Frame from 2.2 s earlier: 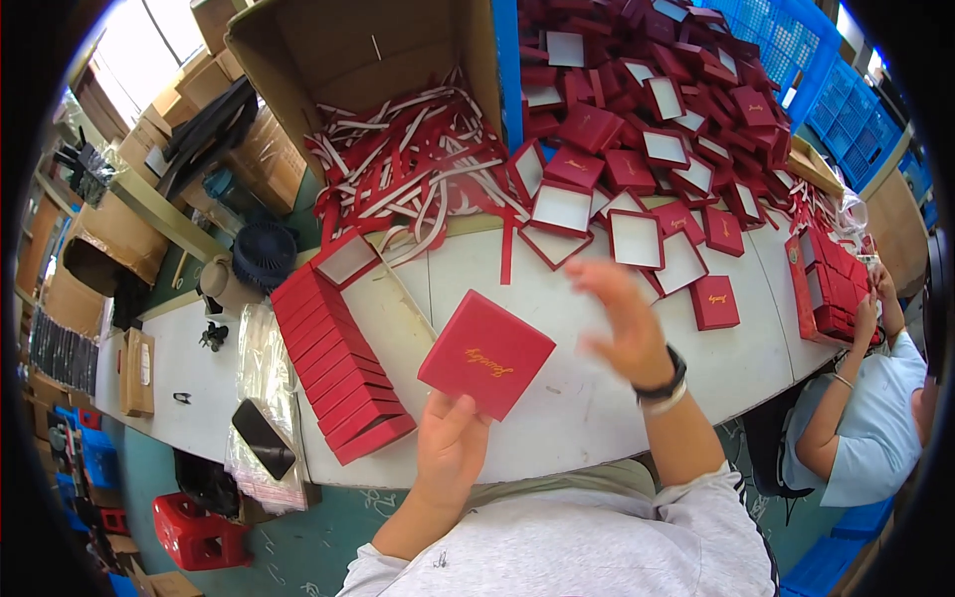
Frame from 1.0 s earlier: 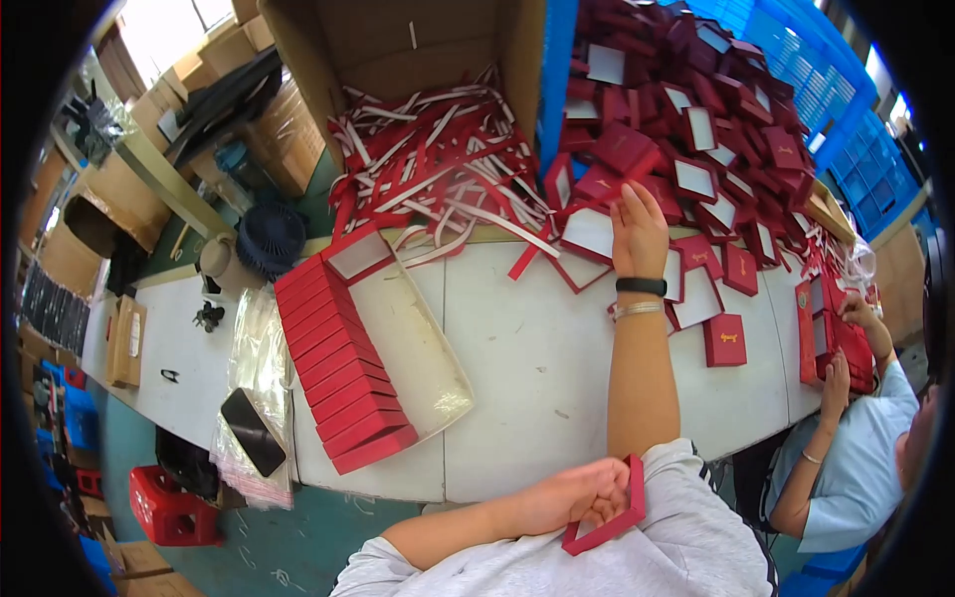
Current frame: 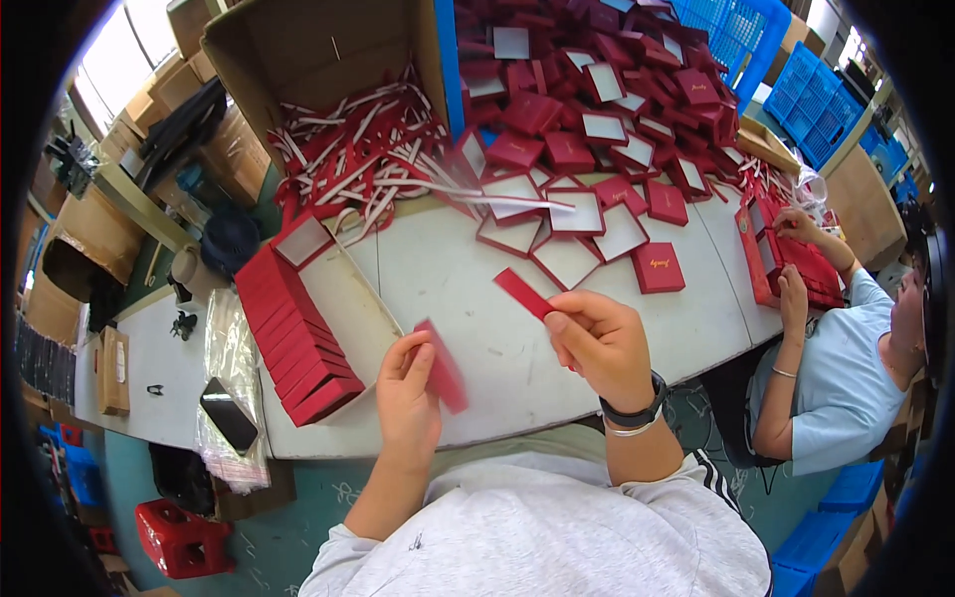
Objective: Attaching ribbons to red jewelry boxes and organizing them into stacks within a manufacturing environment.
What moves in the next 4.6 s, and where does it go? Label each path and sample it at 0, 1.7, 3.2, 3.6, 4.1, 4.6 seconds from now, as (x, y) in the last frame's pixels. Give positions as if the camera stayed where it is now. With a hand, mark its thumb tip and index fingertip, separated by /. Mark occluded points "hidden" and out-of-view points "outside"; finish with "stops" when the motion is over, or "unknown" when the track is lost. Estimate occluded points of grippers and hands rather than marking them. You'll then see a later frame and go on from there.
red jewelry box lid with gold lettering: (442, 367) (485, 362) (466, 363) (474, 373) (486, 364) (453, 357)
red adhesive ribbon strip: (530, 297) (543, 397) (560, 363) (558, 363) (532, 433) (515, 419)
left hand: (417, 346)/(419, 334) (486, 418)/(495, 404) (479, 408)/(485, 403) (483, 410)/(488, 406) (493, 416)/(494, 407) (489, 416)/(485, 404)
right hand: (548, 318)/(537, 309) (503, 406)/(504, 395) (506, 412)/(498, 400) (504, 424)/(497, 414) (509, 413)/(515, 409) (515, 416)/(515, 419)

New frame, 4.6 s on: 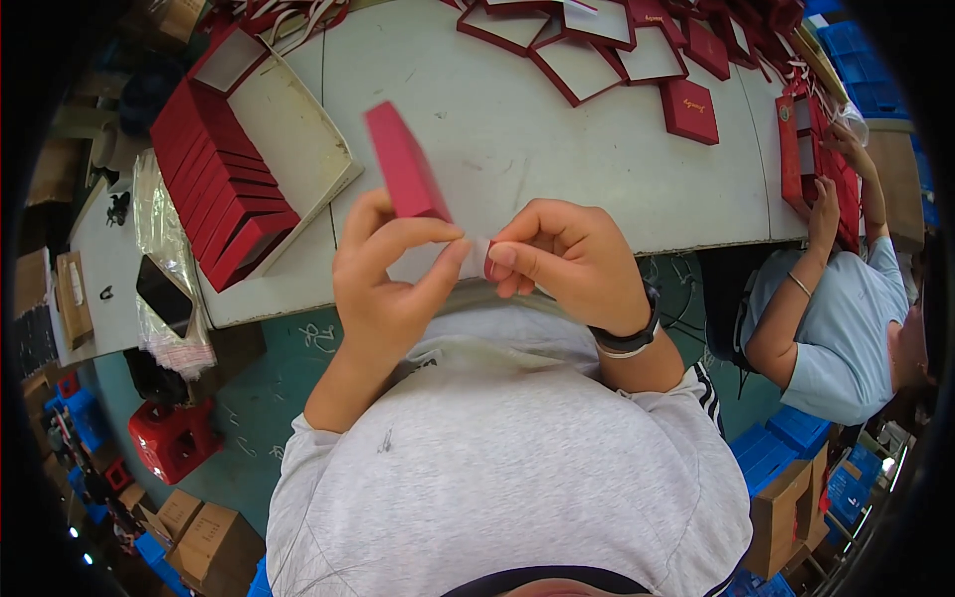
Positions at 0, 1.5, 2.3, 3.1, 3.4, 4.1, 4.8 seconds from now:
red jewelry box lid with gold lettering: (406, 167) (544, 114) (695, 243) (530, 204) (542, 222) (488, 180) (477, 192)
red adhesive ribbon strip: (494, 264) (767, 500) (762, 465) (745, 390) (759, 410) (555, 277) (546, 285)
white ribbon backing strip: (476, 257) (672, 322) hidden hidden hidden hidden hidden
left hand: (456, 257)/(451, 239) (538, 189)/(543, 176) (672, 300)/(695, 287) (503, 244)/(521, 203) (511, 243)/(531, 202) (424, 234)/(456, 178) (448, 259)/(431, 213)
right hand: (495, 259)/(495, 263) (793, 540)/(789, 544) (771, 495)/(775, 485) (808, 417)/(810, 408) (778, 424)/(773, 411) (541, 292)/(568, 203) (519, 283)/(537, 218)

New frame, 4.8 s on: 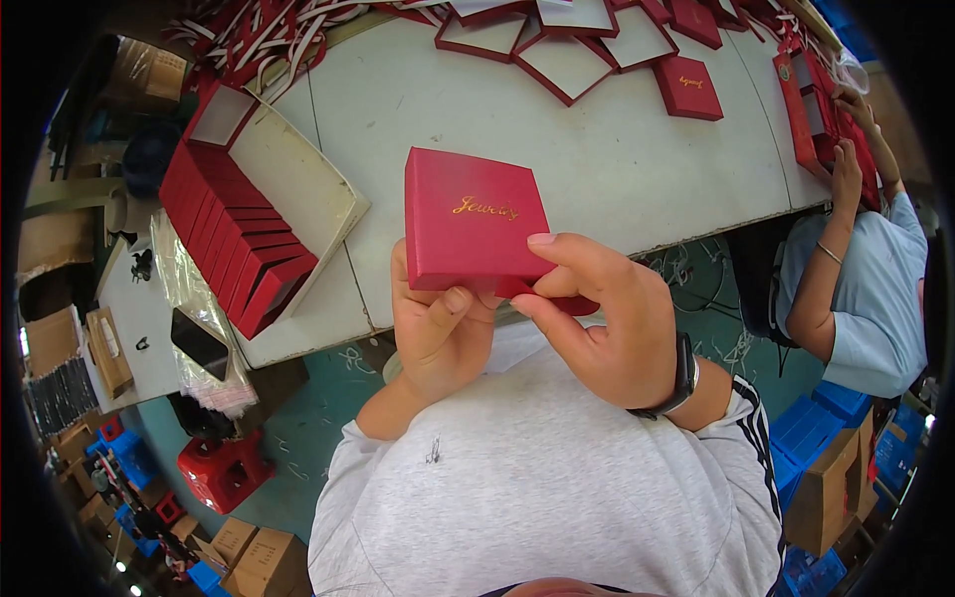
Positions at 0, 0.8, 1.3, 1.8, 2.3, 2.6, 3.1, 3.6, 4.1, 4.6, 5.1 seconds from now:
red jewelry box lid with gold lettering: (475, 219) (474, 234) (462, 238) (401, 222) (299, 236) (344, 222) (392, 240) (441, 246) (493, 272) (483, 266) (478, 242)
red adhesive ribbon strip: (555, 303) (569, 306) (565, 297) (516, 279) (459, 252) (491, 247) (507, 266) (543, 240) (581, 292) (569, 295) (542, 261)
left hand: (456, 290)/(434, 246) (475, 297)/(436, 297) (513, 324)/(470, 245) (401, 281)/(378, 246) (287, 263)/(280, 246) (302, 272)/(300, 247) (310, 290)/(318, 250) (338, 266)/(369, 236) (392, 253)/(434, 234) (411, 237)/(424, 208) (424, 269)/(426, 196)
right hand: (529, 304)/(533, 241) (533, 299)/(542, 236) (519, 295)/(556, 207) (523, 301)/(537, 283) (573, 269)/(580, 274) (616, 246)/(619, 254) (611, 225)/(613, 233) (597, 211)/(599, 219) (588, 248)/(593, 243) (590, 257)/(599, 265) (560, 244)/(565, 246)

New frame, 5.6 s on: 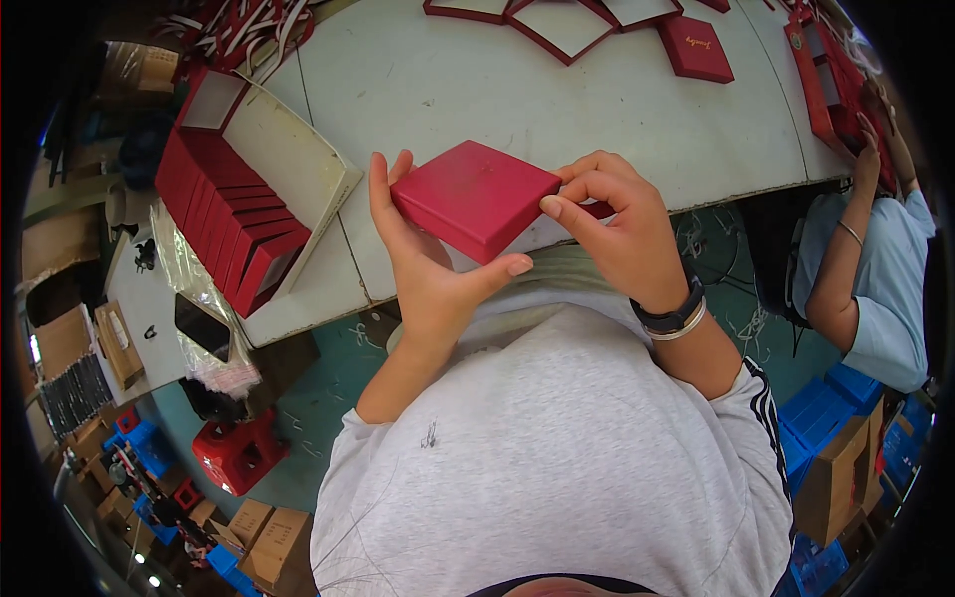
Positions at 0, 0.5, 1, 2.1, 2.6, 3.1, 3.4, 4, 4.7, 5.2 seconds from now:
red jewelry box lid with gold lettering: (475, 197) (452, 219) (427, 226) (218, 325) (279, 241) (339, 208) (389, 195) (384, 220) (396, 220) (394, 225)
red adhesive ribbon strip: (534, 218) (520, 231) (496, 252) (453, 282) (489, 266) (553, 208) (619, 274) (583, 151) (583, 137) (573, 145)
left hand: (536, 265)/(374, 164) (530, 251)/(354, 177) (457, 256)/(336, 181) (285, 282)/(176, 392) (341, 248)/(212, 260) (314, 217)/(286, 219) (357, 215)/(354, 203) (350, 225)/(340, 224) (356, 224)/(348, 225) (353, 227)/(340, 233)
right hand: (550, 204)/(559, 206) (537, 221)/(539, 226) (521, 268)/(511, 244) (591, 263)/(576, 240) (721, 252)/(714, 255) (784, 254)/(774, 262) (876, 364)/(859, 342) (830, 102)/(820, 83) (740, 77)/(726, 89) (723, 81)/(710, 92)

